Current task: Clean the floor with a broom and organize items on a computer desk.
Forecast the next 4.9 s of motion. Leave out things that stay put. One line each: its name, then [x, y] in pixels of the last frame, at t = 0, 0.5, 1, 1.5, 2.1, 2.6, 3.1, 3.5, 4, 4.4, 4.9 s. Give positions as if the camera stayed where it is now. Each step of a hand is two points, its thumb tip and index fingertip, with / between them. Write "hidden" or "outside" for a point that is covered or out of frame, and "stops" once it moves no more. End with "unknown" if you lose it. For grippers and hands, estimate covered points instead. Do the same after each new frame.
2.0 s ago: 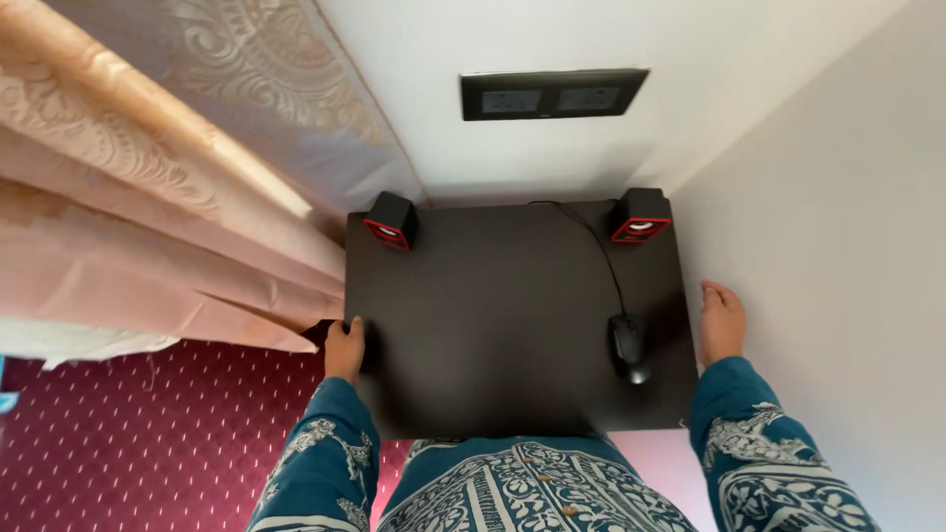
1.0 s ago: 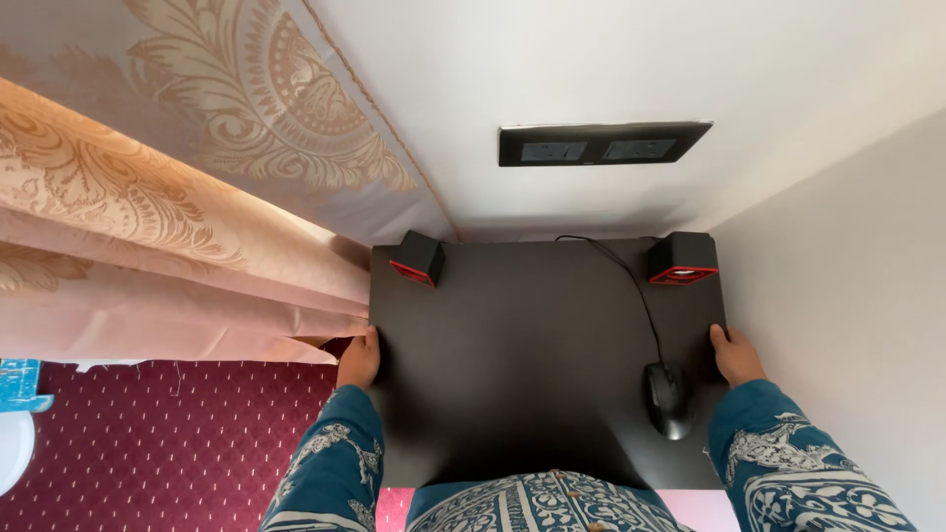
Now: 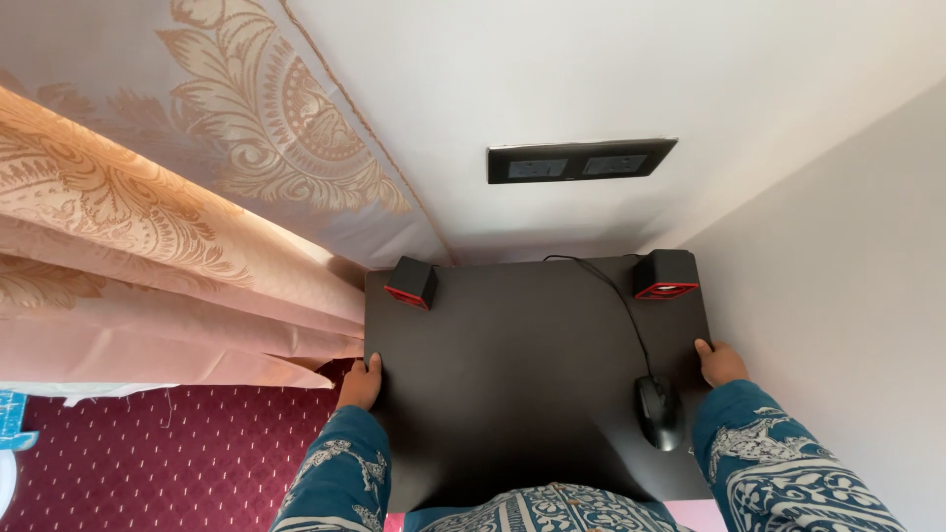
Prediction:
small dark brown computer desk: [535, 372] [536, 374] [535, 381] [529, 390] [512, 474] [476, 529] outside outside outside outside outside
left hand: [375, 354]/[365, 361] [373, 353]/[365, 364] [368, 348]/[360, 360] [360, 358]/[351, 368] [331, 461]/[326, 467] outside outside outside outside outside outside
right hand: [698, 338]/[707, 350] [700, 345]/[709, 355] [704, 365]/[715, 376] [699, 385]/[710, 395] [687, 440]/[699, 448] [646, 458]/[661, 458] [578, 449]/[594, 443] [477, 459]/[496, 449] [343, 508]/[363, 486] outside/[259, 529] outside

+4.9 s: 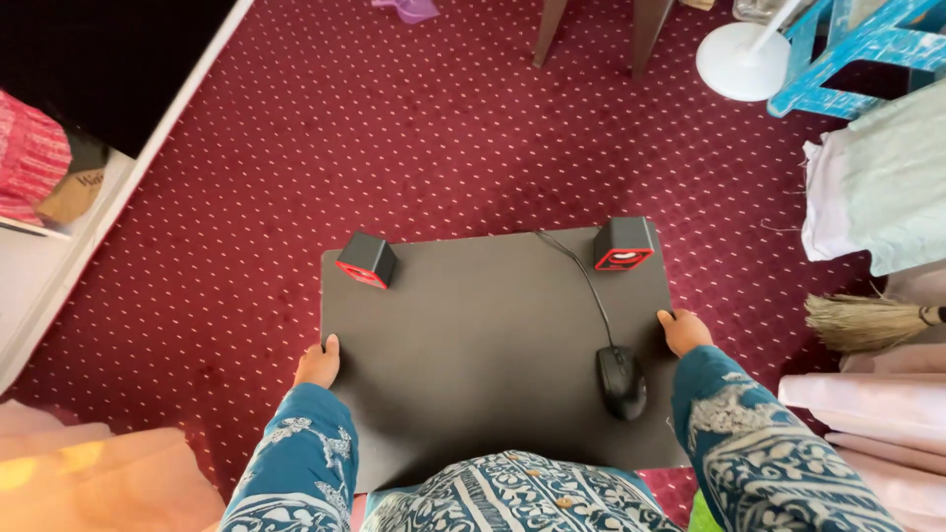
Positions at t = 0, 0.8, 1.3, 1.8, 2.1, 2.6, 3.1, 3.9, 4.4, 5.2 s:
small dark brown computer desk: [500, 349] [480, 344] [499, 291] stops
straw broom with black and red handle: [928, 315] [928, 315] [928, 315] [928, 315] [928, 315] [928, 315] [928, 315] [902, 262] [840, 259] outside
left hand: [330, 335]/[317, 347] [321, 341]/[312, 349] [369, 304]/[358, 285] [772, 363]/[780, 351] [824, 426]/[821, 416] [823, 311]/[820, 313] [883, 249]/[882, 261] [839, 220]/[840, 230] [837, 230]/[837, 239] [930, 414]/[925, 424]
right hand: [658, 312]/[669, 316] [644, 296]/[652, 302] [704, 384]/[709, 376] outside outside/[868, 530] [885, 393]/[867, 388] [926, 229]/[923, 224] [904, 287]/[904, 289] [832, 335]/[825, 338] outside

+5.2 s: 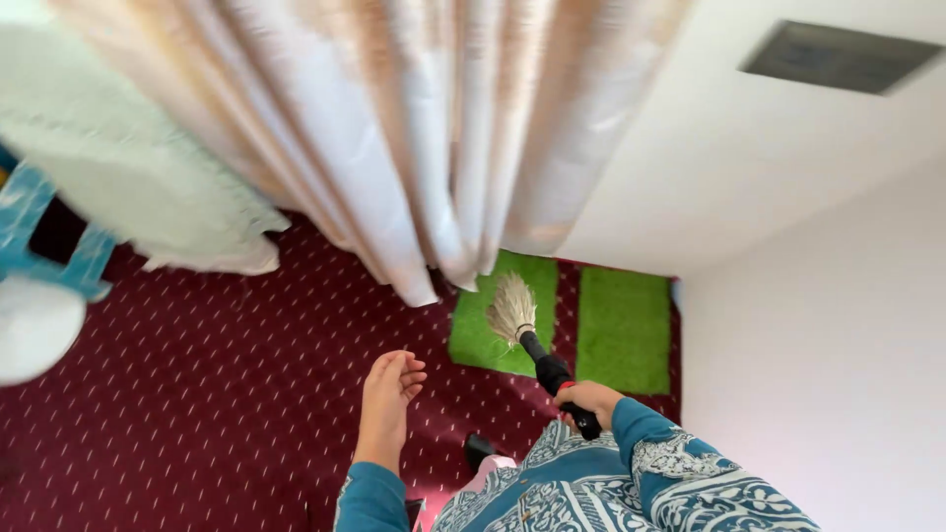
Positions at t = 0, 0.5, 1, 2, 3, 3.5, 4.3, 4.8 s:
straw broom with black and red handle: [534, 347] [718, 353] [933, 288] [675, 397] [647, 400] [668, 434] [589, 357] [609, 335]
green artificial grass mat: [492, 318] [492, 318] [492, 318] [492, 318] [492, 318] [492, 318] [492, 318] [507, 344]
left hand: [399, 359]/[409, 357] [594, 347]/[597, 347] [683, 328]/[683, 326] [633, 368]/[638, 368] [623, 448]/[627, 447] [567, 459]/[573, 457] [501, 409]/[503, 409] [489, 360]/[488, 365]
right hand: [556, 403]/[563, 404] [728, 376]/[722, 385] outside/[940, 341] [681, 441]/[678, 444] [657, 452]/[664, 422] [670, 470]/[670, 465] [632, 414]/[625, 383] [655, 393]/[650, 364]

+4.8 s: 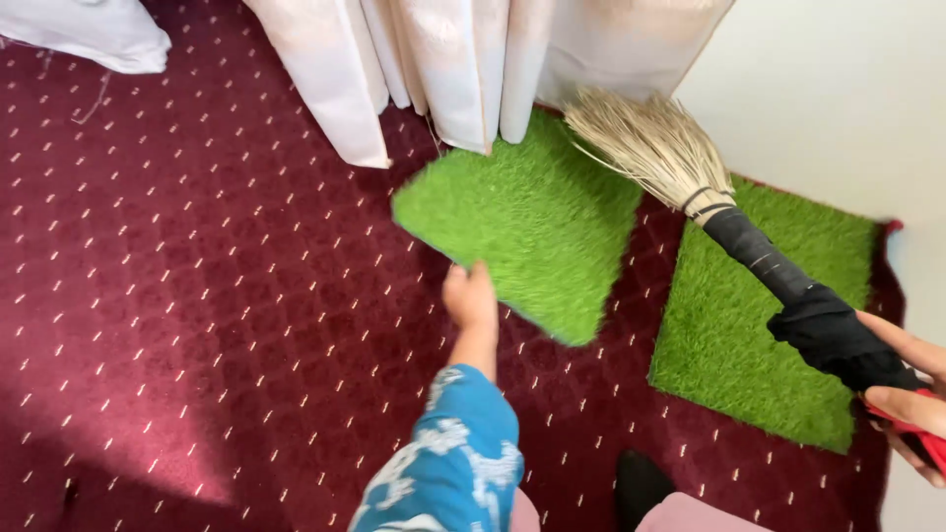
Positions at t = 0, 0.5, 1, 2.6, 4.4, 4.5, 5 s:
straw broom with black and red handle: [754, 254] [709, 265] [579, 280] outside outside [128, 444] [96, 483]
green artificial grass mat: [525, 222] [264, 324] [249, 325] [197, 310] [166, 321] [150, 333] [181, 304]
left hand: [479, 262]/[476, 273] [205, 393]/[214, 384] [236, 404]/[248, 400] [261, 423]/[261, 403] [234, 435]/[236, 412] [250, 432]/[232, 405] [257, 422]/[246, 405]
right hand: [875, 399]/[867, 327] [719, 347]/[721, 335] [632, 393]/[627, 332] outside outside outside/[264, 475] outside/[226, 464]

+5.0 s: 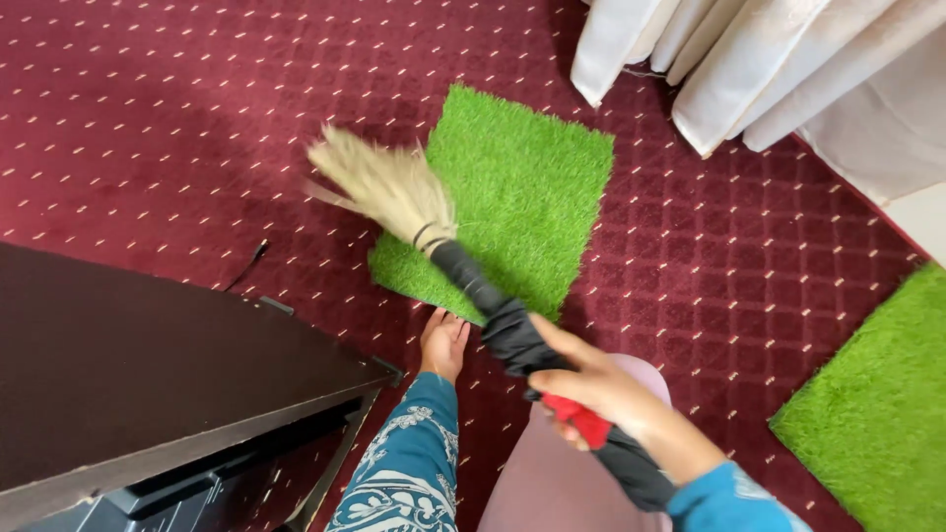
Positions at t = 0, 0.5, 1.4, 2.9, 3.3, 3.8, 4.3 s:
straw broom with black and red handle: [470, 281] [471, 306] [574, 240] [630, 347] [861, 389] [745, 334] [572, 312]
green artificial grass mat: [503, 204] [499, 211] [425, 246] [468, 237] [462, 229] [447, 233] [430, 227]
left hand: [454, 323]/[444, 307] [456, 315]/[449, 302] [395, 325]/[381, 318] [431, 313]/[413, 296] [423, 306]/[405, 289] [414, 303]/[399, 293] [396, 299]/[382, 292]
right hand: [534, 377]/[532, 321] [535, 396]/[531, 335] [611, 306]/[600, 262] [700, 438]/[678, 380] [847, 451]/[838, 421] [814, 454]/[786, 391] [620, 391]/[601, 344]

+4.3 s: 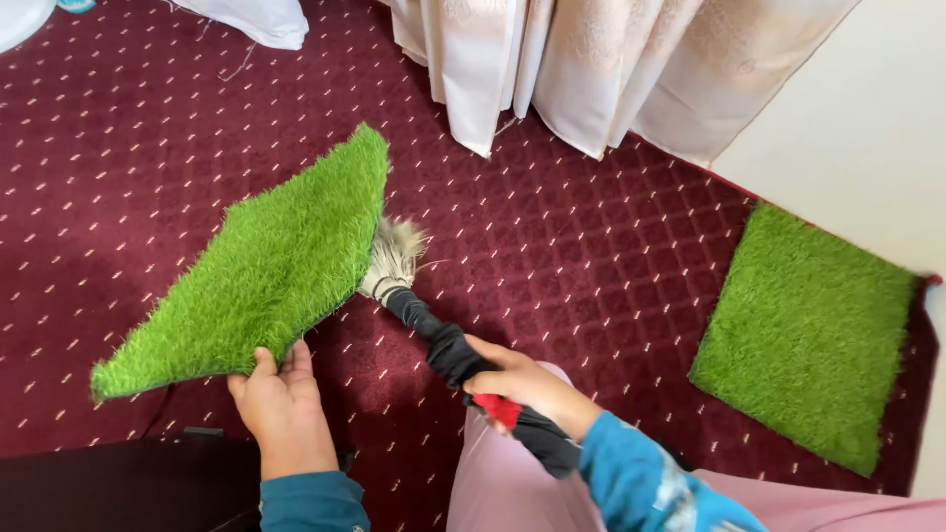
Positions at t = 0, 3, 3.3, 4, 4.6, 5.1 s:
straw broom with black and red handle: [421, 321] hidden outside outside outside outside
green artificial grass mat: [266, 269] [781, 386] stops
green artificial grass mat: [807, 334] [855, 337] [897, 356] outside outside outside
left hand: [259, 351]/[244, 346] [693, 386]/[661, 369] [721, 378]/[713, 364] [598, 292]/[600, 280] [605, 295]/[600, 274] [611, 308]/[609, 294]

